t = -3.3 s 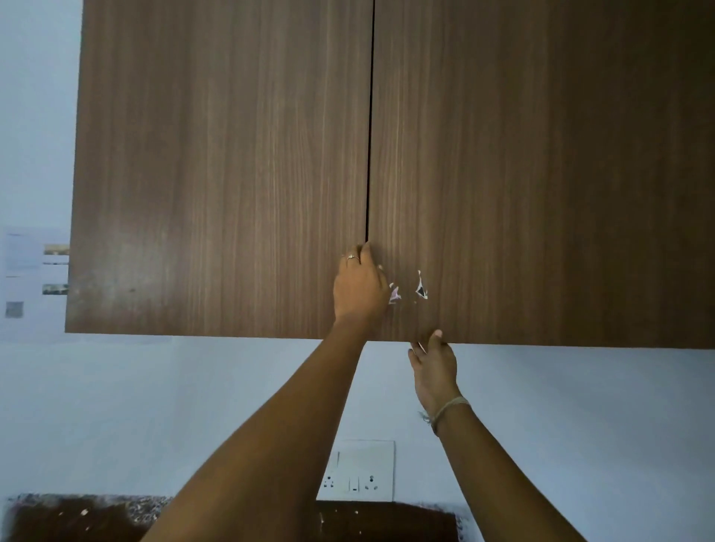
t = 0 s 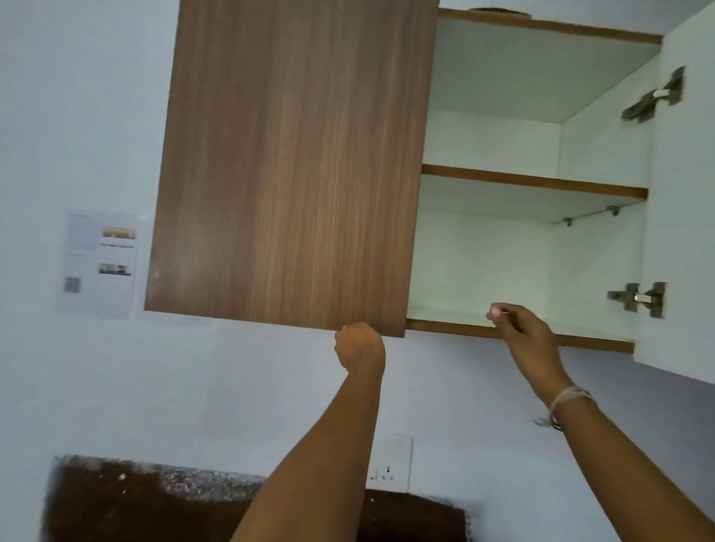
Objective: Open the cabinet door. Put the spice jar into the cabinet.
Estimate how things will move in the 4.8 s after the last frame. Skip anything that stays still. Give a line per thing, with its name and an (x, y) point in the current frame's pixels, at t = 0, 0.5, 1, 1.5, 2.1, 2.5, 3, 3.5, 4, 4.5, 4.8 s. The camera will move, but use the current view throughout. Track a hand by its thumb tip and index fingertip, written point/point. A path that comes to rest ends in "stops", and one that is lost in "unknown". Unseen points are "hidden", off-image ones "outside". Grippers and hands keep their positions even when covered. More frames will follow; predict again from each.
wooden cabinet door: (290, 156) (312, 168) (302, 159) (51, 56) outside outside stops
steel-lidded jar of orange powder: hidden hidden hidden hidden hidden hidden outside outside outside outside (247, 515)
steel-lidded jar of dark spice with orange label: hidden hidden hidden hidden hidden hidden outside outside outside outside (321, 532)
left hand: (349, 331)/(349, 339) (325, 317)/(313, 324) (280, 332)/(291, 328) (73, 346)/(94, 339) outside outside outside/(254, 513) outside outside outside outside/(227, 489)
right hand: (490, 303)/(483, 302) (408, 232)/(404, 239) (399, 205)/(398, 208) (20, 99)/(73, 56) outside outside (366, 494)/(394, 459) outside outside outside outside/(344, 519)

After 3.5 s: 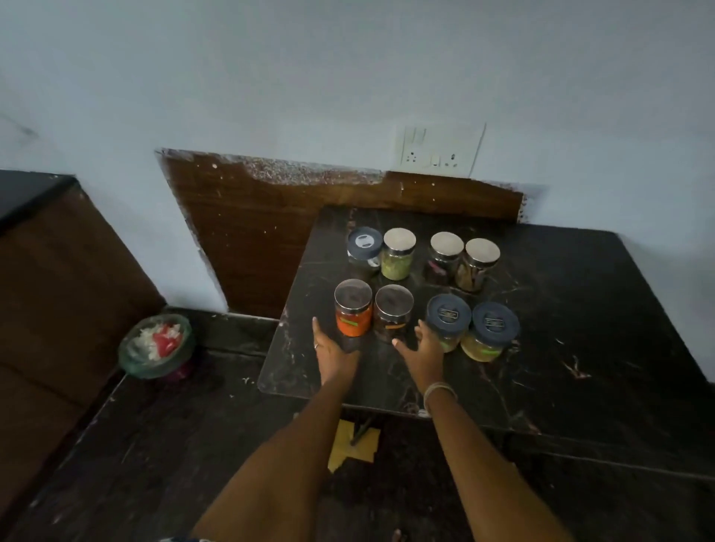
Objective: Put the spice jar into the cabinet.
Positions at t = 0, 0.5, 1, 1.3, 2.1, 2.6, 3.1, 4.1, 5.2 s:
steel-lidded jar of orange powder: (353, 308) (353, 307) (337, 263) (316, 127) outside outside outside stops
steel-lidded jar of dark spice with orange label: (392, 313) (394, 312) (385, 271) (389, 150) outside outside outside stops
blue-lidded jar of tan powder: (446, 322) (446, 322) (446, 322) (446, 322) hidden hidden hidden (442, 323) outside
blue-lidded jar of tan powder: (489, 332) (489, 332) (489, 332) (489, 332) hidden hidden hidden (488, 336) outside
left hand: (364, 352)/(314, 321) (369, 329)/(336, 305) (355, 286)/(314, 262) (343, 157)/(289, 119) outside outside outside (449, 355)/(426, 320) outside
right hand: (392, 344)/(418, 325) (371, 330)/(407, 313) (359, 290)/(400, 270) (349, 176)/(412, 141) outside outside outside (463, 357)/(492, 341) outside

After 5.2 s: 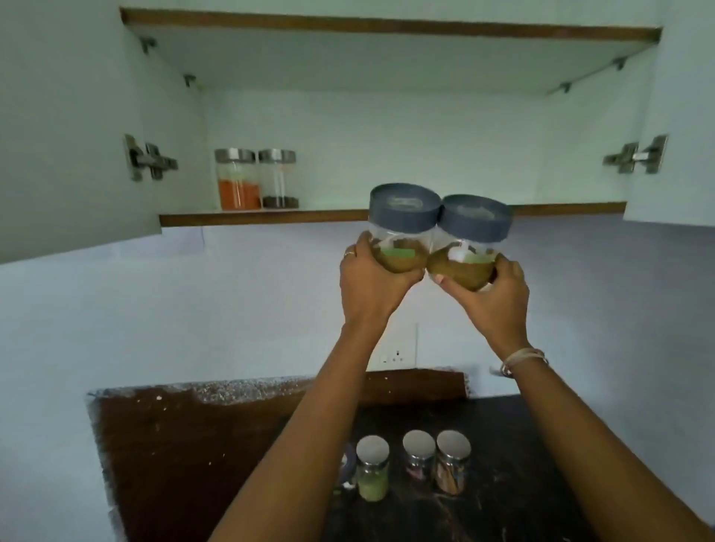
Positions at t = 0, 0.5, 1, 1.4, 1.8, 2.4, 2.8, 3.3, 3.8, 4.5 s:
blue-lidded jar of tan powder: (402, 228) (348, 165) (323, 176) stops
blue-lidded jar of tan powder: (469, 241) (394, 160) (365, 176) stops
steel-lidded jar with pink label: (419, 456) (419, 456) (419, 456) (419, 456) (419, 456) (416, 455) (421, 437) (440, 325) (440, 144) (410, 175)
steel-lidded jar of cinnamon sticks: (451, 462) (451, 462) (451, 462) (451, 462) (451, 462) (452, 458) (459, 444) (491, 330) (494, 148) (451, 174)
left hand: (426, 265)/(381, 240) (366, 185)/(338, 186) (342, 191)/(316, 191) (354, 206)/(341, 207) (406, 456)/(388, 433) (430, 480)/(407, 453) (438, 463)/(405, 444) (462, 351)/(417, 325) (466, 171)/(418, 154) (433, 192)/(395, 180)
right hand: (438, 272)/(476, 252) (374, 182)/(393, 179) (346, 197)/(366, 191) (396, 198)/(408, 186) (451, 430)/(471, 406) (440, 485)/(455, 461) (444, 468)/(463, 446) (473, 356)/(492, 335) (478, 175)/(495, 178) (443, 195)/(454, 192)

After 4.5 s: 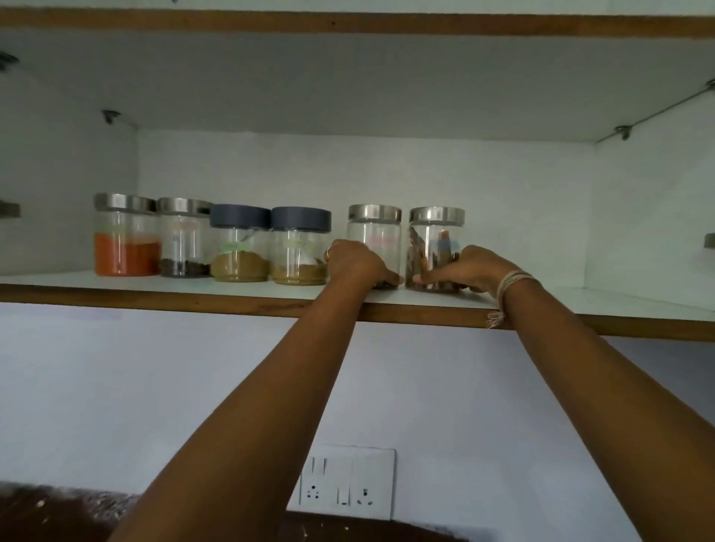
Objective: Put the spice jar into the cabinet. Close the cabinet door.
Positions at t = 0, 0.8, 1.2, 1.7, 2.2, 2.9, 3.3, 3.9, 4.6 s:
blue-lidded jar of black spice: outside outside outside outside outside (292, 247) (320, 240) (319, 246) (326, 249)
steel-lidded jar of green spice: outside outside outside outside outside (393, 263) (389, 245) (389, 247) (381, 247)
left hand: (402, 274)/(352, 251) outside outside outside outside (324, 301)/(259, 305) (348, 267)/(297, 277) (349, 282)/(303, 293) (526, 463)/(419, 378)
right hand: (413, 281)/(439, 276) outside outside outside outside (338, 308)/(397, 301) (356, 271)/(408, 259) (355, 274)/(413, 264) outside

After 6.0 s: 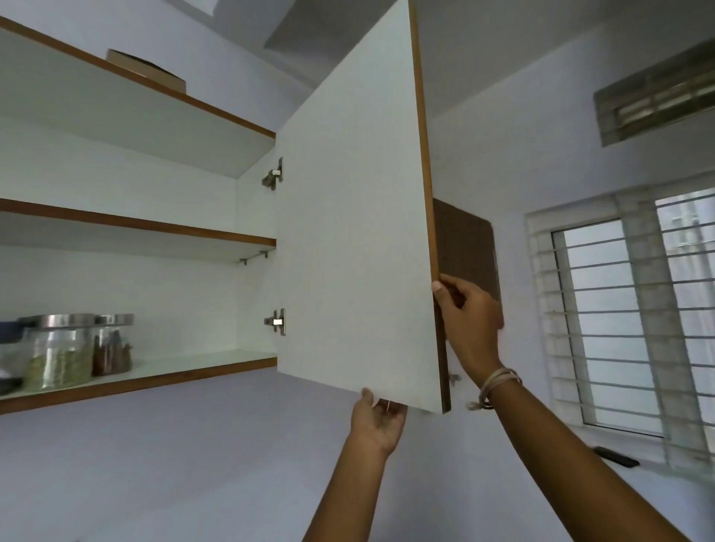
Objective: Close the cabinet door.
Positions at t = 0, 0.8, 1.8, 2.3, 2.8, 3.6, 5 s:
wooden cabinet door with sticker marks: (355, 229) (204, 232) (184, 251) (172, 241) stops
left hand: (374, 382)/(396, 383) (109, 436)/(150, 427) (15, 385)/(80, 404) outside unknown
right hand: (435, 282)/(437, 273) (48, 335)/(106, 272) (34, 357)/(66, 314) (36, 365)/(47, 322) unknown

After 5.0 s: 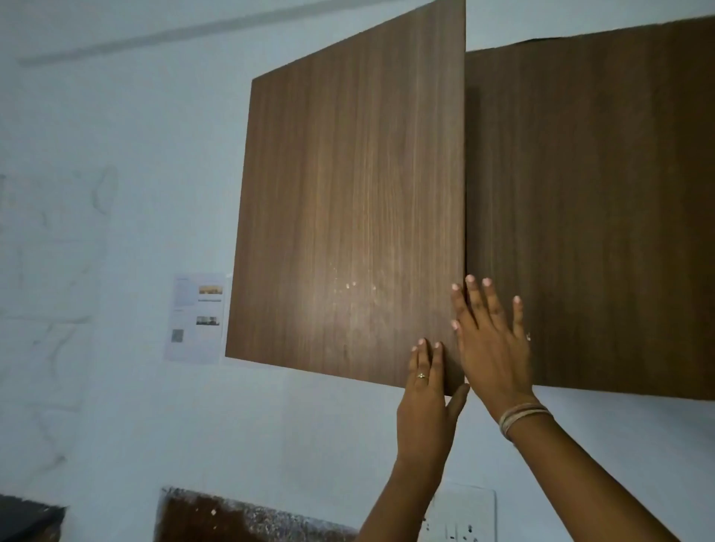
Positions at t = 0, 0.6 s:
left hand: (473, 380)/(435, 335) (448, 374)/(445, 333)

